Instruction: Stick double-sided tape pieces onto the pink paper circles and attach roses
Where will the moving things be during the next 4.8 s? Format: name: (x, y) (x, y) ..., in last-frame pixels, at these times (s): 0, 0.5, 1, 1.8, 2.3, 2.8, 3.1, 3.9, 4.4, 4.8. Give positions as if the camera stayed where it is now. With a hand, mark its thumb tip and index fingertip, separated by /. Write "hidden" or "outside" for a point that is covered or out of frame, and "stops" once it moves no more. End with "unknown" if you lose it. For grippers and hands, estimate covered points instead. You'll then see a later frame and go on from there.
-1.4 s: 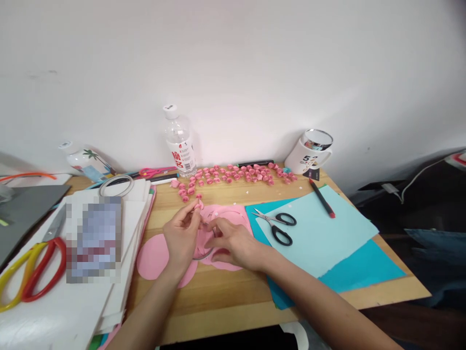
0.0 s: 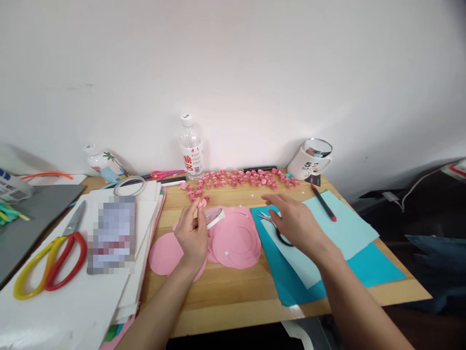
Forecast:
black-handled scissors: (275, 226) (281, 227) (265, 228) (231, 237) (234, 237) (274, 225) (277, 228) (281, 216) stops
thin double-sided tape roll: (209, 226) (208, 227) (206, 226) (208, 227) (208, 227) (217, 227) (220, 232) (220, 232) (221, 231) (216, 230)
small pink paper rose: (202, 204) (201, 204) (196, 203) (199, 203) (199, 202) (215, 210) (225, 215) (230, 217) (233, 219) (236, 222)
left hand: (200, 210)/(201, 201) (199, 209)/(199, 198) (197, 206)/(194, 198) (200, 206)/(195, 198) (200, 205)/(196, 197) (212, 214)/(216, 205) (222, 219)/(229, 213) (226, 222)/(233, 215) (228, 223)/(237, 217) (235, 227)/(243, 222)
right hand: (272, 212)/(261, 202) (289, 231)/(284, 220) (262, 237)/(251, 215) (225, 251)/(230, 243) (222, 250)/(231, 246) (279, 225)/(268, 213) (281, 226)/(271, 221) (260, 213)/(263, 219) (256, 210)/(263, 218) (240, 221)/(245, 228)

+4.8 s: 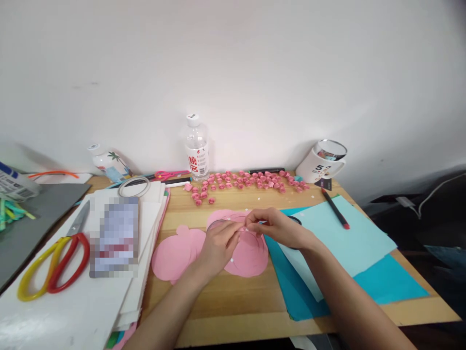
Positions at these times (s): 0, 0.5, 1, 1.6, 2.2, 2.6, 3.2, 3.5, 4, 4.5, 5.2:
small pink paper rose: (242, 227) (243, 231) (243, 234) (241, 228) (238, 227) (239, 229) (239, 230) (238, 231) (239, 231) (239, 231) (229, 217)
left hand: (241, 232)/(250, 227) (241, 232)/(251, 230) (242, 234)/(251, 233) (238, 230)/(245, 227) (234, 228)/(244, 225) (231, 228)/(246, 226) (233, 229)/(247, 227) (231, 229)/(247, 227) (231, 229)/(246, 228) (232, 228)/(247, 230) (227, 217)/(231, 214)
right hand: (246, 226)/(251, 234) (247, 234)/(249, 239) (246, 235)/(250, 241) (243, 228)/(247, 222) (241, 226)/(240, 230) (242, 228)/(241, 233) (242, 230)/(242, 236) (243, 230)/(241, 235) (242, 232)/(242, 236) (243, 232)/(243, 236) (243, 229)/(248, 229)

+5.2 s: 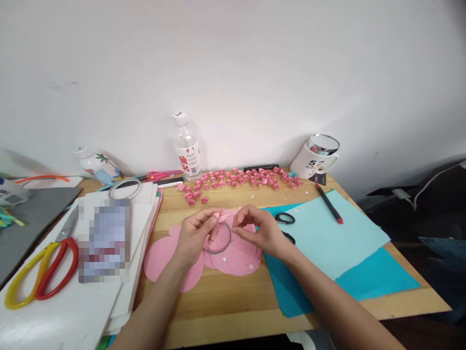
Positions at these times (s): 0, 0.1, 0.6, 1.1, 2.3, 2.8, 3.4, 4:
small pink paper rose: (221, 217) (224, 220) (228, 223) (229, 227) (226, 224) (226, 223) (226, 224) (221, 220)
left hand: (218, 217)/(223, 214) (222, 219)/(226, 214) (230, 225)/(233, 221) (233, 228)/(237, 229) (229, 225)/(228, 214) (230, 225)/(228, 217) (227, 221)/(227, 218) (219, 213)/(223, 223)
right hand: (234, 229)/(240, 229) (236, 224)/(235, 222) (237, 223)/(233, 225) (235, 224)/(234, 223) (231, 228)/(224, 224) (229, 229)/(224, 222) (230, 228)/(227, 223) (229, 226)/(225, 226)

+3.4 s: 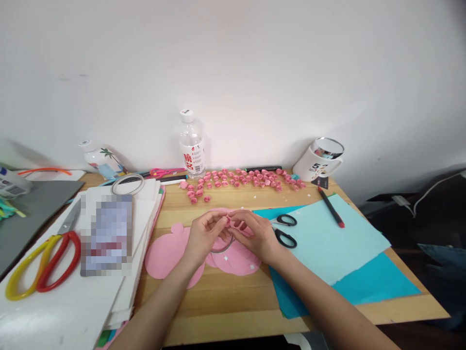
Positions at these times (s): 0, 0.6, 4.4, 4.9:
left hand: (230, 220)/(230, 217) (222, 212)/(226, 221) unknown

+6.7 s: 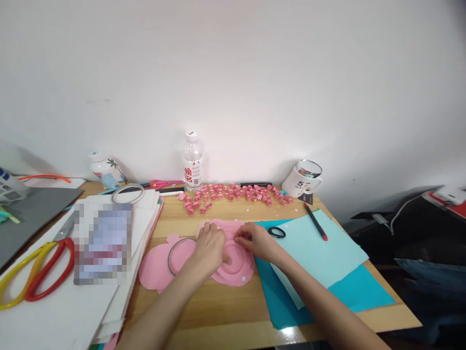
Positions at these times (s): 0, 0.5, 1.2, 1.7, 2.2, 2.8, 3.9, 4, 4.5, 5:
spiral-cut pink paper circle: (234, 253) (221, 216) (227, 227) (231, 236) (225, 244) stops
left hand: (229, 259)/(224, 250) (224, 211)/(218, 209) (219, 214)/(223, 213) (227, 221)/(229, 224) (228, 222)/(229, 225) stops
right hand: (238, 240)/(237, 243) (247, 210)/(223, 222) (230, 232)/(228, 230) (233, 218)/(235, 222) (240, 220)/(230, 228) (233, 230)/(231, 226) (234, 224)/(232, 230) stops

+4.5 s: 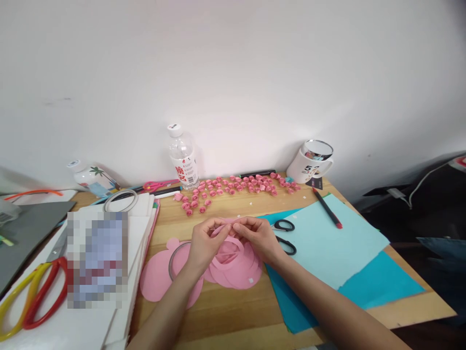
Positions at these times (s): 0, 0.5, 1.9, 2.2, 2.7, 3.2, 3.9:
spiral-cut pink paper circle: (229, 250) (229, 250) (229, 252) (230, 252) (228, 243) (226, 239) (233, 241)
left hand: (230, 226)/(231, 230) (231, 225)/(231, 228) (230, 224)/(231, 228) (230, 225)/(231, 228) (219, 220)/(221, 223) (161, 197)/(133, 184) (238, 227)/(237, 216)

